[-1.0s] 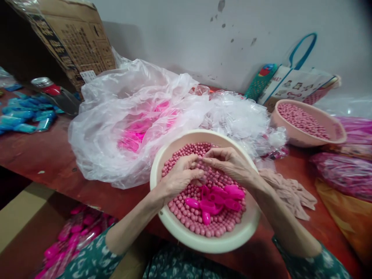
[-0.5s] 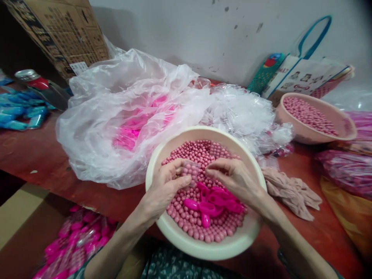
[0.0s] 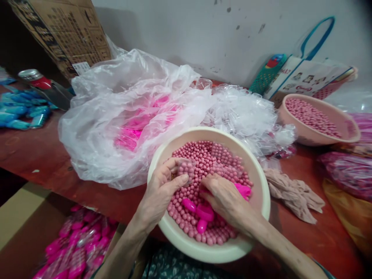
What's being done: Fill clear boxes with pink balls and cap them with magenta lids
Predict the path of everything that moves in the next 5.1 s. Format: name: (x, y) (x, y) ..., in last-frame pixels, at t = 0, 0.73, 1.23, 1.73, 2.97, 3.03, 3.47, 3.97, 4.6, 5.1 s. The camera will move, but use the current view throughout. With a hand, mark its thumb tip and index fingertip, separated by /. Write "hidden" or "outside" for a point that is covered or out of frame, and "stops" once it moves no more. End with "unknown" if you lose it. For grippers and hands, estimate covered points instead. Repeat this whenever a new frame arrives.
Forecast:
clear box of pink balls: (185, 169) (188, 173) (186, 176) (187, 179) (186, 181) (186, 181) (188, 181) (189, 181) (184, 183) hidden
magenta lid: hidden (202, 163) (198, 168) (198, 173) (189, 174) (188, 174) (194, 171) (190, 167) (185, 168) hidden
left hand: (191, 174)/(192, 161) (192, 178)/(194, 163) (193, 179)/(197, 164) (195, 181)/(202, 170) (190, 183)/(191, 162) (190, 183)/(192, 162) (188, 174)/(185, 154) (190, 175)/(191, 157) (188, 173)/(189, 161) unknown
right hand: (205, 189)/(207, 197) (219, 159)/(218, 159) (208, 176)/(196, 165) (222, 186)/(205, 176) (176, 197)/(190, 184) (173, 199)/(191, 184) (191, 189)/(197, 160) (185, 190)/(190, 171) (171, 195)/(189, 177) (226, 166)/(224, 166)

